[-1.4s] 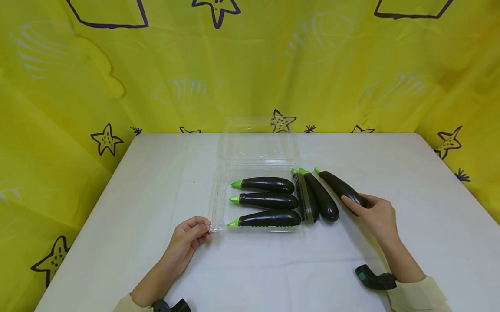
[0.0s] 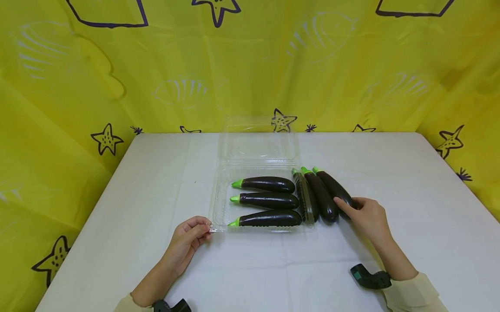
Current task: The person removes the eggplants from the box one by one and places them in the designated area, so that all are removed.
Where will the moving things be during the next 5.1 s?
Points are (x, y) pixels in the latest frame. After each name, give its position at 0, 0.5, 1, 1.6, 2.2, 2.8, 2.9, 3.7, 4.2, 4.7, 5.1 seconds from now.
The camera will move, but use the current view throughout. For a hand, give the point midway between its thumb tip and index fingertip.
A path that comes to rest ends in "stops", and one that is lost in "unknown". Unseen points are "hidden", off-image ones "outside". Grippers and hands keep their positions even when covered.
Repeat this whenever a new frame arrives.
dark purple eggplant: (267, 218) (267, 218) (267, 218) (267, 218) (267, 218) (267, 218) (267, 218) (267, 219) (265, 218) (263, 214) (267, 201)
right hand: (347, 200) (348, 200) (350, 200) (353, 198) (348, 189) (308, 193) (301, 198) (280, 214) (279, 218) (278, 215) (283, 204)

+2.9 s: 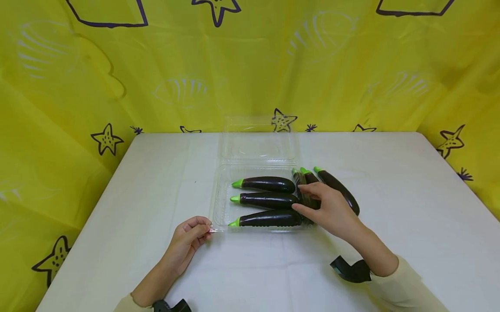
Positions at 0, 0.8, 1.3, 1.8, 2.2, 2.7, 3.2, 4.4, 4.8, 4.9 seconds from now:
dark purple eggplant: (267, 218) (267, 219) (265, 218) (264, 214) (268, 201) (283, 184) (306, 176) (363, 178) (363, 182) (363, 183)
right hand: (301, 197) (280, 214) (279, 218) (278, 215) (283, 204) (300, 191) (322, 183) (376, 186) (377, 189) (376, 190)

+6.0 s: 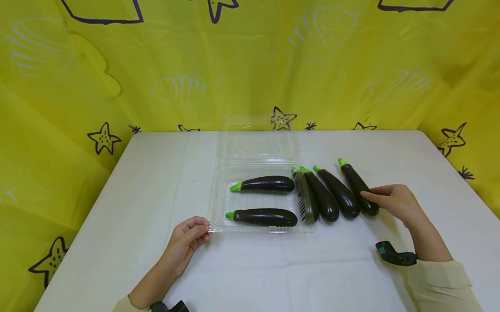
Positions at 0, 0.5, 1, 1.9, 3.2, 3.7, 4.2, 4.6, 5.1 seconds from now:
dark purple eggplant: (263, 217) (263, 217) (263, 217) (263, 217) (263, 217) (255, 215) (254, 207) (260, 189) (281, 179)
right hand: (371, 192) (369, 193) (371, 189) (348, 182) (276, 207) (269, 216) (269, 211) (280, 195) (300, 184)

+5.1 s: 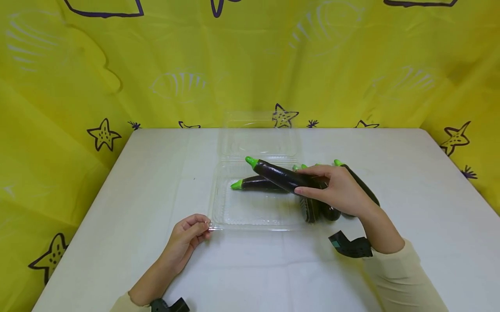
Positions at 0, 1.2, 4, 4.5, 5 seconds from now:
dark purple eggplant: (284, 178) (345, 166) hidden (374, 186) (374, 185)
right hand: (302, 182) (365, 174) unknown

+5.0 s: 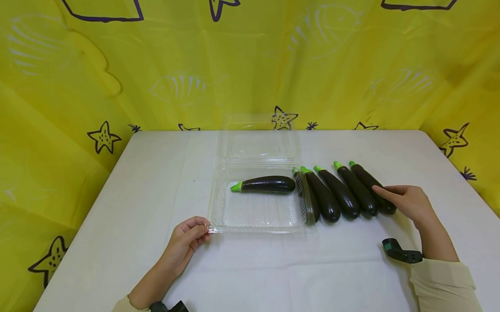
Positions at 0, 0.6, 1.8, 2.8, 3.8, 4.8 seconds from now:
dark purple eggplant: (265, 184) (265, 184) (265, 184) (265, 186) (266, 176) (328, 153)
right hand: (386, 188) (374, 173) (299, 182) (281, 182) (285, 178) (348, 164)

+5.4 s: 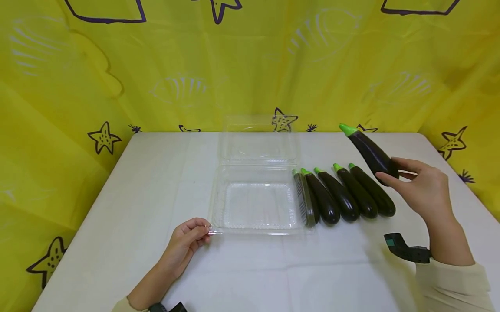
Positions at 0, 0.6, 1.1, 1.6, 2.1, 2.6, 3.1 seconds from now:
dark purple eggplant: (372, 154) (396, 158) (398, 171) (394, 181) (390, 185) (387, 185) hidden
right hand: (389, 167) (413, 173) (416, 184) (412, 192) (408, 195) (406, 195) unknown

